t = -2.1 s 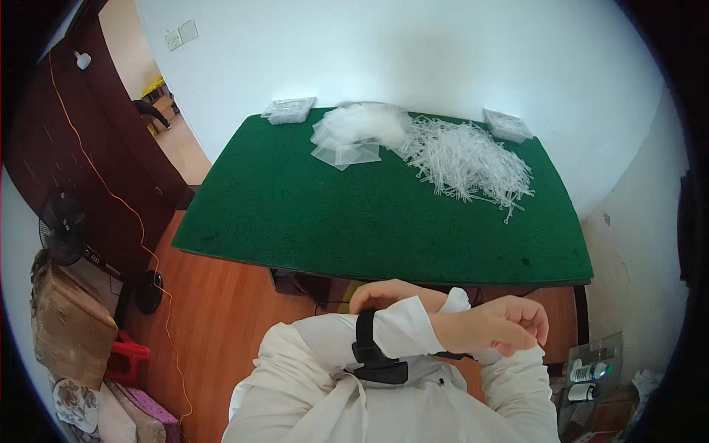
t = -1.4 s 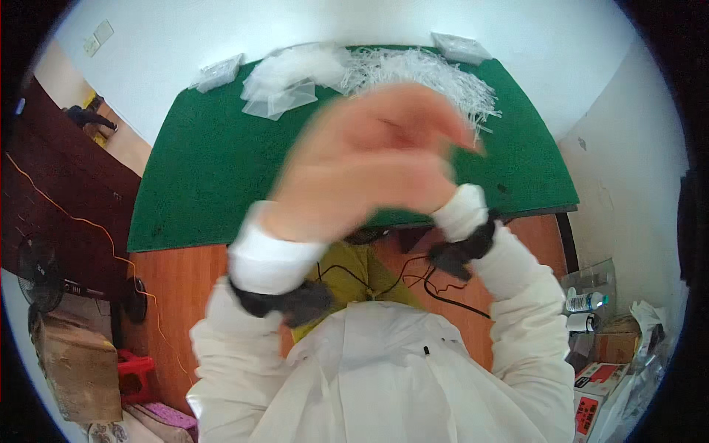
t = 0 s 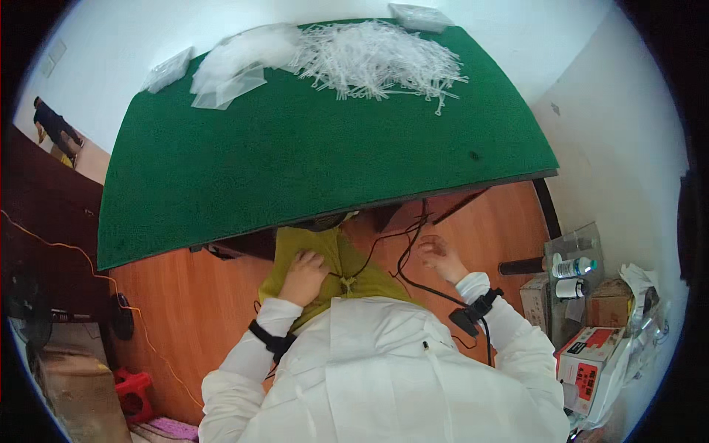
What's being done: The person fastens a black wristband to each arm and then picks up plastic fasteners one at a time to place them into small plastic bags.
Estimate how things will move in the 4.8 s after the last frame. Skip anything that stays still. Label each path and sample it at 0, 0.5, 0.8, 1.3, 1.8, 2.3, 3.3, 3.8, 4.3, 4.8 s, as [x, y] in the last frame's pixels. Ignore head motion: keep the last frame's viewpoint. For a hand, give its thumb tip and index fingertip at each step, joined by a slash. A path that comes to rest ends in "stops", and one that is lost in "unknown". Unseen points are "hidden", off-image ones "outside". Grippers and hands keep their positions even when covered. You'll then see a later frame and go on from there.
thin black cable: [352, 277] [339, 291] [288, 274] [336, 313] [290, 268] [290, 267] [279, 244] [280, 239] [295, 260] [296, 257]
thick black cable: [410, 282] [410, 282] [410, 282] [405, 285] [366, 293] [366, 293] [407, 296] [453, 253] [445, 266] [399, 268]
left hand: [323, 276]/[322, 266] [288, 298]/[287, 292] [208, 305]/[209, 305] [255, 353]/[258, 352] [190, 299]/[194, 303] [190, 295]/[194, 299] [177, 259]/[180, 261] [163, 261]/[164, 263] [204, 283]/[203, 287] [228, 281]/[227, 276]
right hand: [422, 256]/[420, 243] [418, 229]/[418, 225] [444, 222]/[440, 216] [431, 210]/[417, 205] [408, 252]/[400, 250] [384, 260]/[382, 245] [387, 282]/[373, 275] [469, 280]/[470, 277] [459, 300]/[459, 288] [450, 299]/[440, 287]

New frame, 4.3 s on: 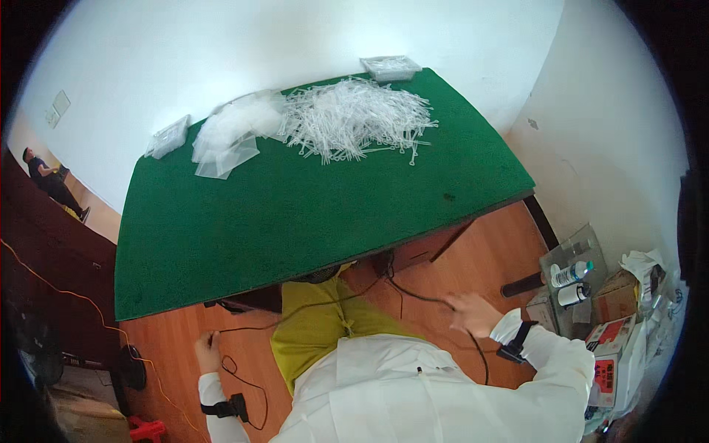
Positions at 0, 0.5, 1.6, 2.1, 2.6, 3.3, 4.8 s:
thick black cable: [432, 300] [382, 318] stops
left hand: [217, 336]/[216, 339] [239, 333]/[238, 329] [209, 148]/[208, 146] [318, 170]/[327, 167] [370, 227]/[377, 233] [288, 168]/[295, 171] [217, 142]/[219, 145]
right hand: [454, 327]/[453, 318] [447, 329]/[436, 319] [338, 74]/[338, 78] [319, 93]/[319, 93] [297, 160]/[298, 157] [309, 170]/[311, 170] [259, 326]/[253, 322]

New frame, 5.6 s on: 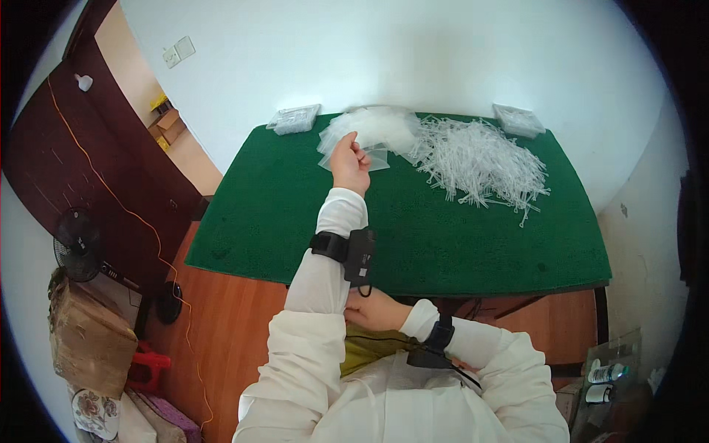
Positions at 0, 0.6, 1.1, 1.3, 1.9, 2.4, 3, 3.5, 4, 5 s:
left hand: [352, 133]/[352, 139] [504, 303]/[504, 297] [511, 317]/[511, 306] [504, 325]/[509, 319] [497, 299]/[498, 294] [393, 201]/[391, 204] [386, 178]/[384, 179] [408, 181]/[406, 182] [393, 165]/[393, 167] [393, 141]/[392, 142]
right hand: [341, 319]/[339, 317] [500, 148]/[498, 151] [495, 155]/[493, 159] [489, 152]/[488, 157] [491, 150]/[488, 153] [469, 183]/[469, 186] [449, 195]/[452, 195] [439, 190]/[442, 190] [427, 200]/[428, 201] [362, 231]/[354, 219]

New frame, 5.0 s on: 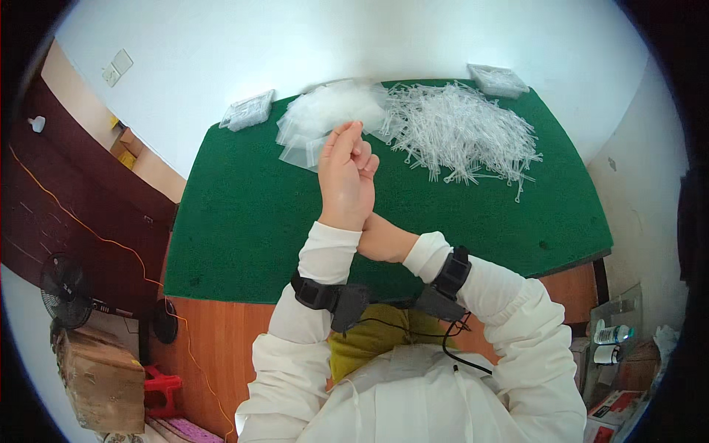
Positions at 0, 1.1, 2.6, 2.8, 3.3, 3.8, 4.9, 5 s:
left hand: [356, 127]/[355, 128] [333, 169]/[332, 171] [479, 258]/[472, 255] [408, 190]/[419, 201] [310, 157]/[319, 160] [418, 224]/[428, 221] [273, 151]/[280, 151] [268, 152]/[275, 154]
right hand: [335, 239]/[324, 224] [426, 176]/[427, 174] [434, 121]/[434, 124] [437, 133]/[437, 134] [438, 154]/[438, 154] [334, 146]/[334, 140] [328, 252]/[325, 232] [316, 275]/[310, 244]

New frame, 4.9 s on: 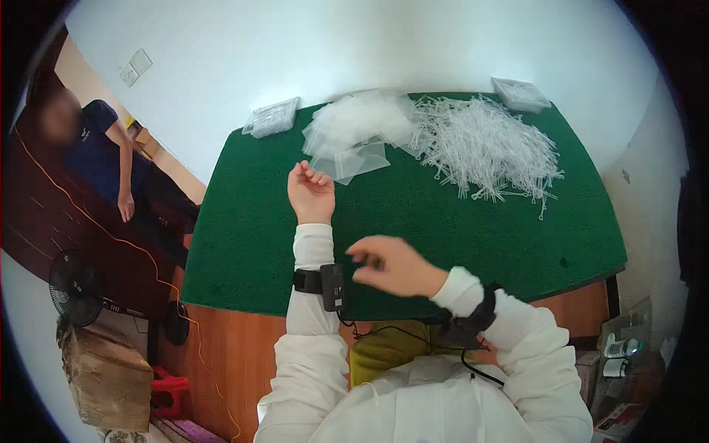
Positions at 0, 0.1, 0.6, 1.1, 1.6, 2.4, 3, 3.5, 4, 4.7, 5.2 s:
left hand: [301, 163]/[308, 164] [296, 164]/[303, 167] [322, 157]/[326, 163] [356, 165]/[358, 171] [378, 183]/[376, 185] [374, 183]/[373, 185] [392, 192]/[388, 192] [390, 189]/[386, 188] [384, 207]/[381, 207] [392, 223]/[388, 222] [386, 201]/[382, 195]
right hand: [360, 271]/[357, 250] [347, 292]/[341, 262] [350, 288]/[349, 264] [384, 274]/[382, 253] [493, 160]/[492, 161] [474, 173]/[477, 173] [479, 159]/[478, 134] [480, 204]/[477, 186] [503, 231]/[504, 232] [497, 222]/[503, 226] [479, 199]/[481, 197]

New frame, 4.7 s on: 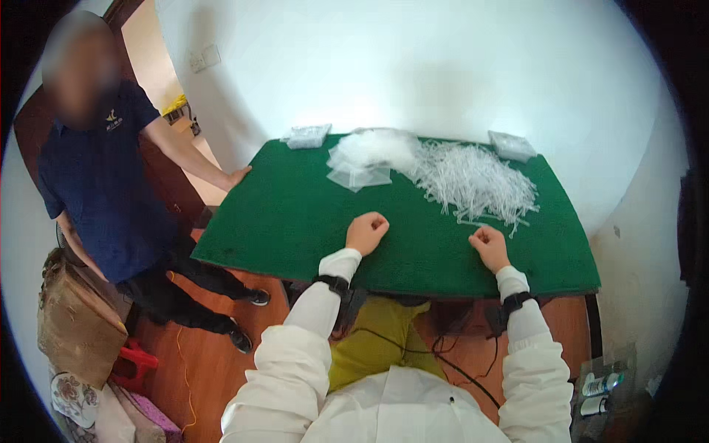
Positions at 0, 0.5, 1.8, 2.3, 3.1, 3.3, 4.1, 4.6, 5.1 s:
clear plastic fastener: hidden hidden [395, 182] [395, 182] [392, 187] [409, 193] stops
small clear plastic bag: hidden hidden hidden hidden hidden [410, 145] [421, 147] [426, 167] [427, 172]
left hand: [387, 224]/[384, 224] [385, 210]/[383, 206] [377, 199]/[363, 175] unknown
right hand: [473, 237]/[478, 241] [460, 217]/[463, 217] [407, 185]/[413, 167] [405, 172]/[404, 159] [399, 188]/[400, 186] [421, 192]/[421, 188] [434, 148]/[431, 145] [441, 166]/[442, 163] [459, 150]/[462, 140]

